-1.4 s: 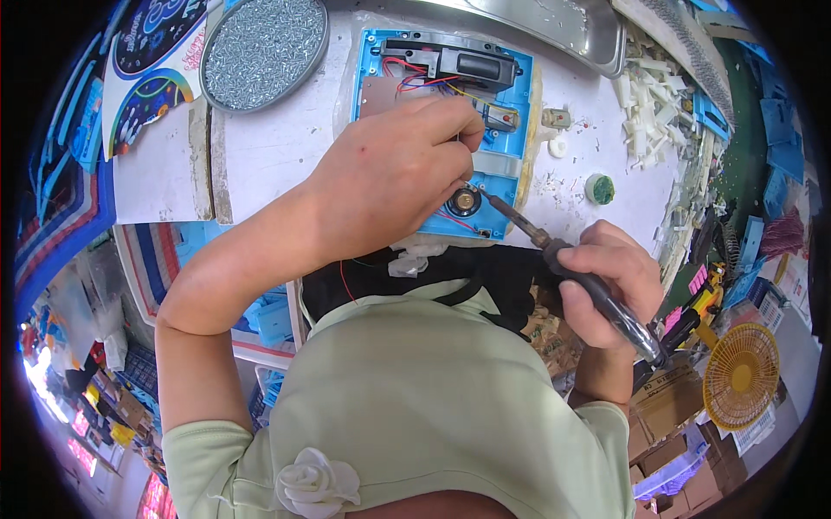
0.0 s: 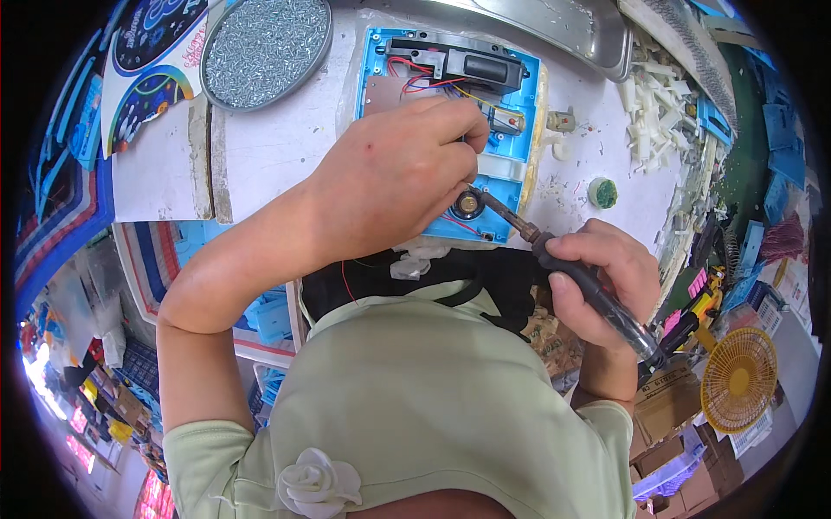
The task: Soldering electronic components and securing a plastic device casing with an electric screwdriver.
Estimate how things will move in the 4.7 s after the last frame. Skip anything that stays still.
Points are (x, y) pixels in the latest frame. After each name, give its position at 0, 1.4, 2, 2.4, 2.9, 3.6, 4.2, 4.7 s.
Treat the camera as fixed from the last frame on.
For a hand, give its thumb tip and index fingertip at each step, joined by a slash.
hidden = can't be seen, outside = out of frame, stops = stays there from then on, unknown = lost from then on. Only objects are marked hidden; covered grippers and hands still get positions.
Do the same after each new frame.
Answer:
soldering iron: (566, 266) (596, 275) (567, 272) (595, 288) (723, 350) (725, 286) (741, 275) (741, 275)
left hand: (451, 183)/(456, 172) (451, 186)/(463, 176) (451, 187)/(460, 177) (451, 186)/(461, 178) (441, 181)/(450, 171) (426, 180)/(450, 160) (445, 131)/(477, 117) (467, 136)/(492, 116)
right hand: (549, 273)/(556, 243) (573, 282)/(593, 252) (550, 279)/(558, 251) (578, 294)/(595, 258) (715, 357)/(719, 358) (728, 313)/(727, 293) (572, 166)/(582, 163) (522, 125)/(544, 131)

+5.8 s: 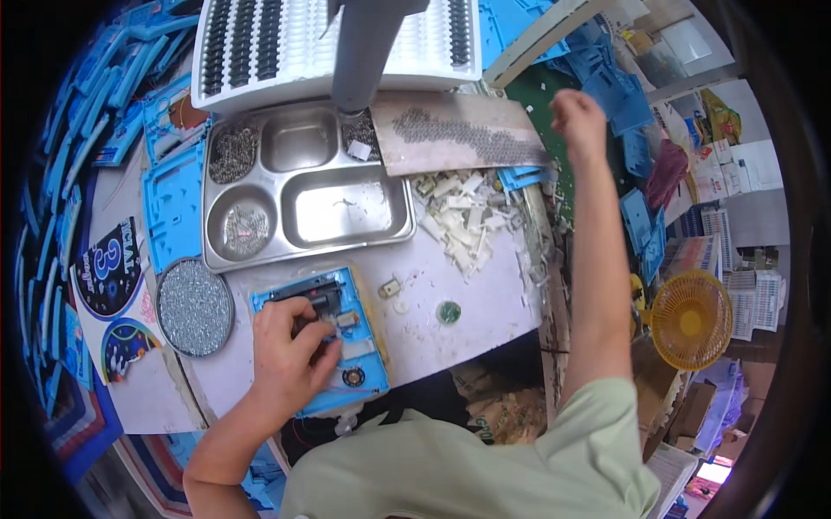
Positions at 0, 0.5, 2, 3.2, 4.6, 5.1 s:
blue casing cover: hidden (553, 54) (314, 357) (321, 337) stops
left hand: (331, 346)/(329, 331) (321, 336)/(327, 319) (295, 392)/(253, 307) (306, 363)/(261, 311) (194, 313)/(189, 312) (220, 350)/(213, 351)
right hand: (555, 96)/(552, 95) (554, 46)/(561, 55) (399, 349)/(433, 270) (370, 350)/(370, 296) (214, 282)/(210, 279) (318, 252)/(328, 245)

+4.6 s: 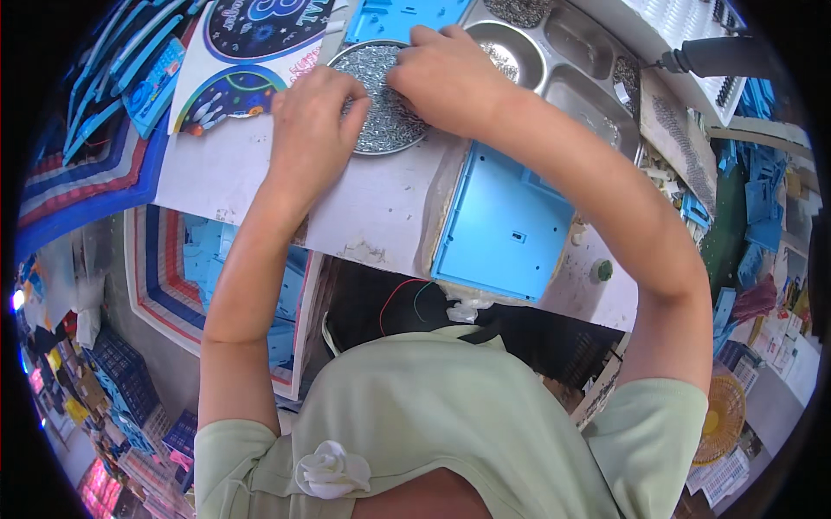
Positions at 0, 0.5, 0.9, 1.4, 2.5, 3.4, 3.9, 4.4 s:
left hand: (365, 105)/(357, 101) (392, 155)/(379, 152) (404, 173)/(400, 174) (462, 162)/(448, 153) (356, 108)/(360, 96) (518, 271)/(529, 264) (475, 217)/(492, 194) (337, 102)/(326, 100)
right hand: (412, 90)/(408, 85) (576, 138)/(581, 140) (585, 178)/(589, 168) (581, 169)/(581, 155) (545, 237)/(551, 222) (590, 249)/(598, 234) (659, 218)/(675, 201) unknown

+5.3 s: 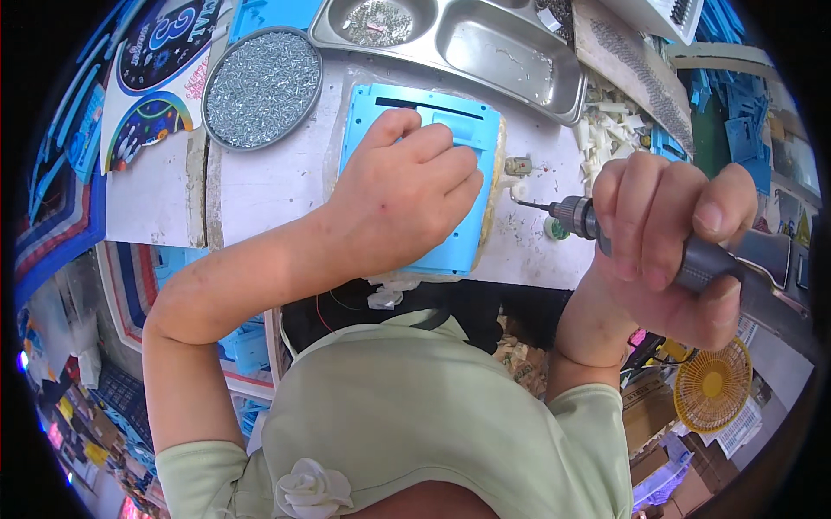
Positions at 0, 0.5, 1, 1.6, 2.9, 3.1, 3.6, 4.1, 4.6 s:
gray electric screwdriver: (695, 262) (702, 310) (657, 389) (623, 305) (575, 346) (630, 264) (658, 111) (430, 151) (170, 185)
left hand: (450, 198)/(471, 177) (435, 227)/(440, 217) (443, 250)/(454, 237) (268, 87)/(259, 82) (416, 243)/(407, 233) (417, 242)/(406, 230) (415, 255)/(404, 245) (390, 231)/(393, 215) (380, 231)/(378, 204)
right hand: (725, 332)/(713, 220) (712, 401)/(735, 286) (673, 470)/(712, 382) (649, 361)/(634, 250) (490, 342)/(526, 297) (512, 267)/(550, 244) (562, 72)/(566, 84) (696, 439)/(702, 308) (488, 496)/(477, 266)

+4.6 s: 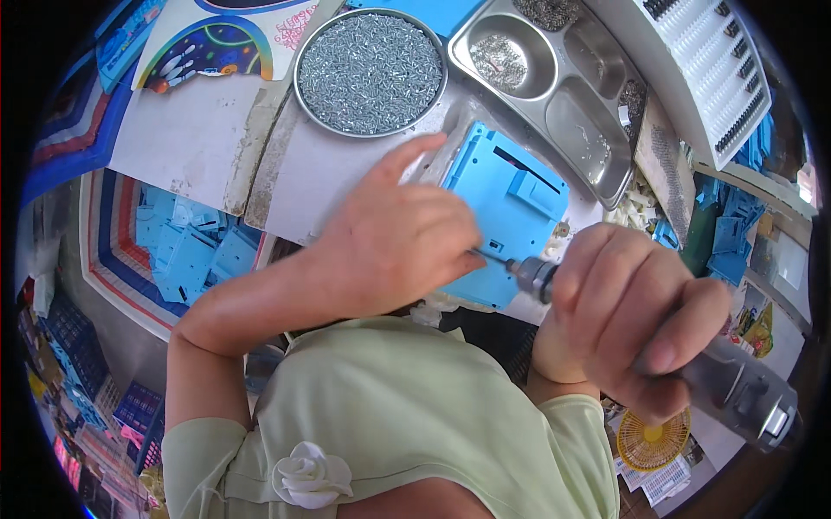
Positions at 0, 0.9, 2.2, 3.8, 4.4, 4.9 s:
gray electric screwdriver: (675, 348) (684, 198) (599, 318) (637, 399) (550, 424) (534, 420)
left hand: (455, 260)/(465, 238) (392, 95)/(379, 88) (391, 96)/(382, 83) (464, 286)/(470, 273) (440, 222)/(469, 235) (438, 228)/(465, 236)
right hand: (649, 442)/(659, 362) (634, 151)/(618, 143) (579, 358)/(557, 268) (629, 410)/(619, 368) (500, 427)/(495, 348) (456, 411)/(472, 352)

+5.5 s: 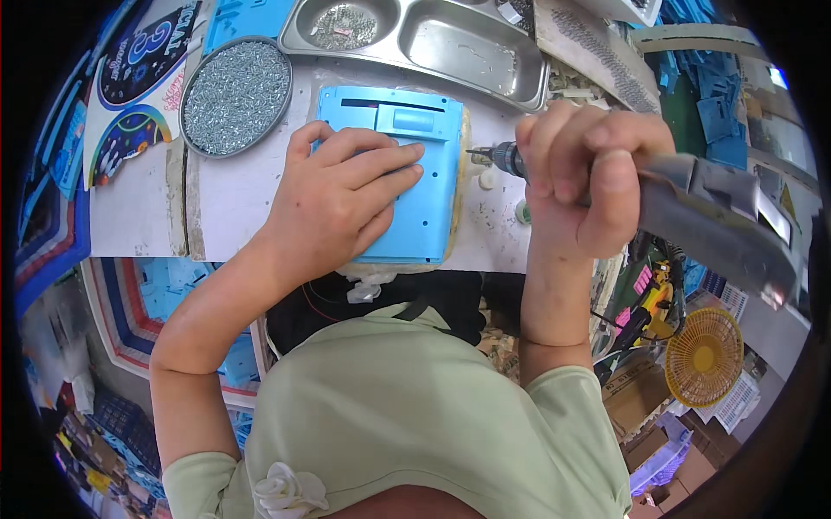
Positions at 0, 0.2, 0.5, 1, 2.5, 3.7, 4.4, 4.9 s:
blue casing cover: (391, 173) (391, 173) (389, 177) (113, 285) hidden hidden hidden hidden
gray electric screwdriver: (656, 201) (657, 221) (635, 280) (705, 184) (629, 200) (633, 217) (687, 352) (636, 172)
left hand: (378, 199)/(413, 175) (378, 196)/(411, 172) (380, 175)/(410, 139) (133, 316)/(127, 312) (179, 267)/(173, 261) (143, 271)/(135, 268) (506, 251)/(504, 291) (450, 219)/(444, 251)
right hand: (583, 146)/(569, 130) (604, 195)/(589, 184) (585, 255)/(575, 227) (735, 153)/(721, 138) (548, 169)/(556, 155) (553, 180)/(561, 162) (681, 386)/(689, 327) (571, 137)/(576, 118)

